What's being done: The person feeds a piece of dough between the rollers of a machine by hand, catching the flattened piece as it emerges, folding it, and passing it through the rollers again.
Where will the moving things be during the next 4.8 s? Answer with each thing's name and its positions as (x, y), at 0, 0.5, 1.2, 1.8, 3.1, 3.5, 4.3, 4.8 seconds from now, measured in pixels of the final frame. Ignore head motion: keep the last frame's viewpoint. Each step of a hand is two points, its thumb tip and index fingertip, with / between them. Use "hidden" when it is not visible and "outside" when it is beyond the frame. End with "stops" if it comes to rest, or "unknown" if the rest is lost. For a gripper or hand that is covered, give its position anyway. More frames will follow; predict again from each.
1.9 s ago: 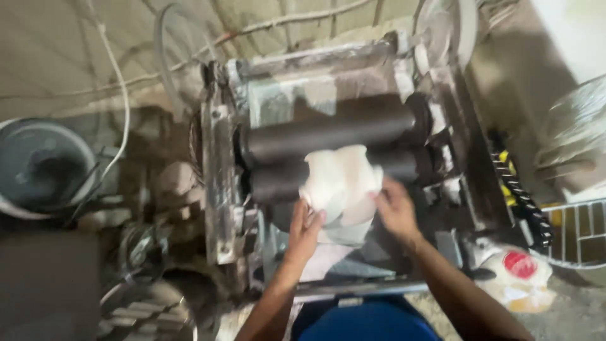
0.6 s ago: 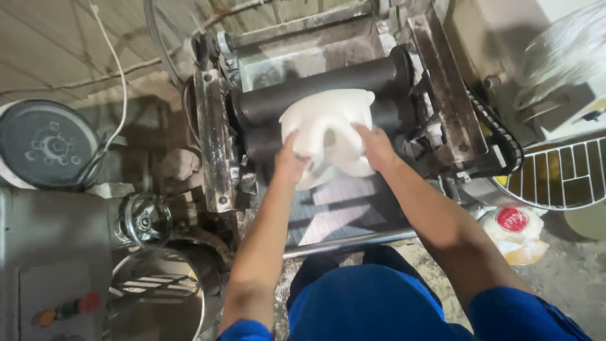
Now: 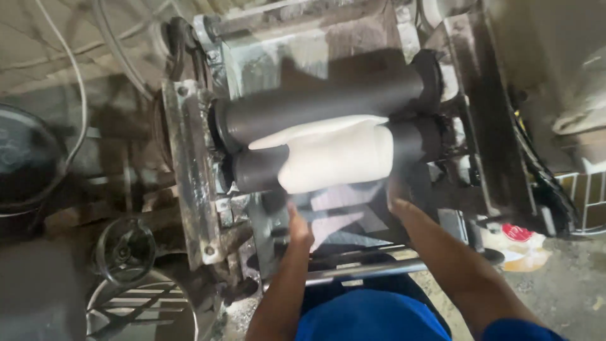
white piece of dough: (333, 153) (339, 173) (336, 168) (333, 171) (338, 167) (334, 152) (337, 173) (333, 166)
left hand: (292, 203)/(299, 197) (324, 175)/(330, 173) (311, 185)/(316, 181) (305, 200)/(317, 195) (329, 191)/(319, 180) (295, 207)/(286, 192) (324, 181)/(331, 176) (316, 187)/(322, 182)
right hand: (381, 173)/(375, 171) (342, 177)/(336, 179) (342, 180)/(339, 178) (364, 190)/(347, 191) (360, 190)/(356, 180) (386, 192)/(382, 181) (346, 175)/(337, 181) (357, 165)/(344, 168)

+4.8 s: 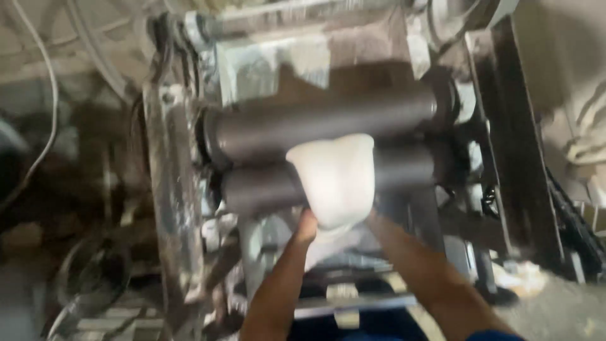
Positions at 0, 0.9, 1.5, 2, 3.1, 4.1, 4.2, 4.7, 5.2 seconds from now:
white piece of dough: (335, 180) (341, 157) (338, 204) (336, 175) (331, 163) (337, 213) (338, 198) (341, 184) (335, 184)
left hand: (317, 202)/(322, 195) (301, 183)/(296, 174) (317, 225)/(311, 204) (330, 230)/(316, 197) (289, 248)/(287, 230) (314, 218)/(325, 214) (305, 194)/(311, 187) (315, 216)/(324, 209) (303, 238)/(268, 215)
right hand: (360, 180)/(346, 182) (363, 168)/(352, 169) (366, 222)/(363, 203) (360, 229)/(355, 188) (397, 229)/(400, 209) (374, 219)/(353, 221) (369, 189)/(352, 192) (377, 201)/(358, 204) (396, 218)/(419, 194)

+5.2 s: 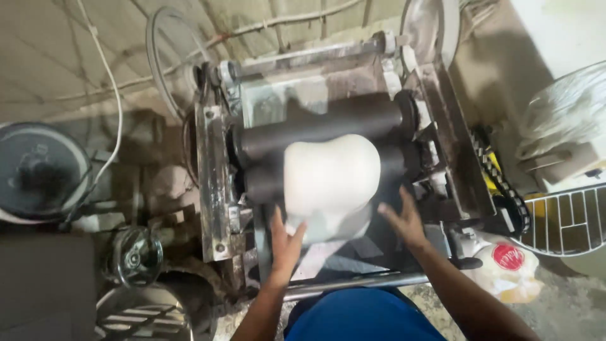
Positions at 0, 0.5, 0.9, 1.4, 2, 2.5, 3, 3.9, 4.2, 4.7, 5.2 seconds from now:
white piece of dough: (330, 180) (330, 175) (336, 169) (344, 179) (346, 182) (337, 196) (338, 184) (330, 183) (335, 167) (330, 171) (338, 162)
left hand: (306, 222)/(278, 204) (319, 202)/(308, 199) (315, 180)/(287, 173) (305, 220)/(309, 215) (320, 179)/(324, 174) (324, 217)/(328, 214) (314, 218)/(326, 215) (314, 205)/(321, 199) (318, 188)/(297, 168) (326, 213)/(317, 197) (323, 189)/(314, 177)
right hand: (380, 206)/(399, 188) (357, 193)/(349, 189) (367, 179)/(370, 170) (379, 195)/(375, 195) (340, 183)/(335, 187) (356, 202)/(348, 203) (361, 219)/(348, 224) (360, 196)/(345, 199) (373, 184)/(380, 167) (350, 210)/(348, 194) (359, 187)/(357, 176)

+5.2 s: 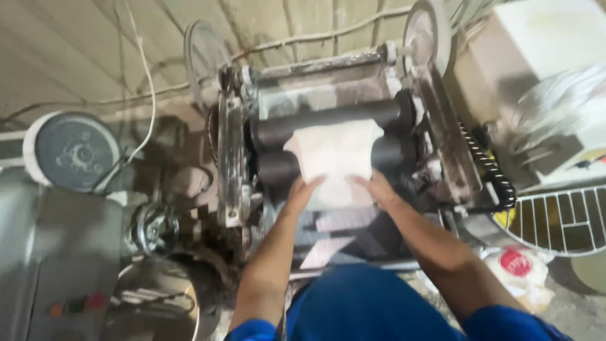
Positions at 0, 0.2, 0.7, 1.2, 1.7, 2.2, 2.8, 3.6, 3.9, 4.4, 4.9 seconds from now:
white piece of dough: (335, 159) (332, 158) (332, 170) (336, 191) (337, 190) (335, 170) (336, 173) (324, 171) (328, 164) (335, 157) (328, 147)
left hand: (321, 182)/(314, 174) (318, 168)/(298, 163) (302, 224)/(301, 222) (321, 179)/(325, 177) (329, 206)/(330, 209) (321, 189)/(322, 184) (301, 177)/(305, 175) (304, 201)/(281, 189) (327, 197)/(320, 179) (324, 179)/(319, 178) (299, 165)/(287, 153)
right hand: (353, 181)/(352, 173) (351, 168)/(361, 161) (371, 205)/(369, 208) (334, 187)/(335, 191) (347, 208)/(344, 211) (344, 192)/(339, 197) (355, 177)/(348, 181) (362, 200)/(378, 179) (347, 202)/(348, 178) (351, 179)/(349, 173) (361, 156)/(367, 148)

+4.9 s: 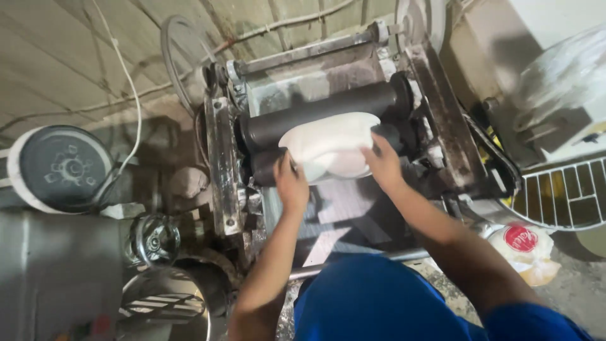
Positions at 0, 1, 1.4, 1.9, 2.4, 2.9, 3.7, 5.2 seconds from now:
white piece of dough: (329, 144) (339, 177) (340, 183) (334, 166) (338, 171) (332, 182) (327, 152) (339, 158)
left hand: (300, 166)/(287, 154) (330, 188)/(334, 187) (328, 195)/(332, 191) (318, 185)/(322, 184) (312, 190)/(319, 190) (317, 211)/(318, 208) (329, 183)/(318, 171) (309, 165)/(313, 162)
right hand: (366, 151)/(372, 142) (346, 182)/(343, 183) (352, 185)/(347, 186) (348, 183)/(342, 183) (365, 178)/(350, 185) (364, 202)/(356, 205) (347, 174)/(343, 165) (355, 158)/(351, 159)

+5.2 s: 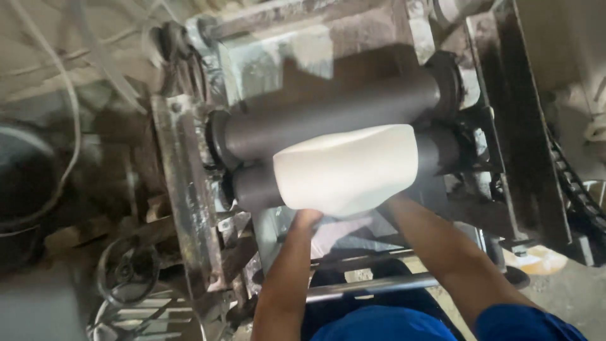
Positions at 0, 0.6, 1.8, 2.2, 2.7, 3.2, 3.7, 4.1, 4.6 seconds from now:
white piece of dough: (347, 169) (349, 205) (347, 170) (346, 172) (344, 170) (339, 161) (349, 174) (354, 183) (344, 162)
left hand: (311, 182)/(314, 174) (323, 237)/(326, 229) (328, 237)/(292, 206) (331, 212)/(320, 195) (312, 222)/(291, 203) (307, 188)/(310, 178) (326, 176)/(337, 164) (325, 212)/(341, 206) (324, 191)/(332, 184)
right hand: (367, 168)/(361, 165) (389, 225)/(361, 228) (393, 219)/(418, 179) (378, 209)/(369, 190) (395, 209)/(387, 190) (369, 165)/(365, 165) (347, 178)/(343, 178) (382, 203)/(367, 206) (363, 188)/(357, 185)

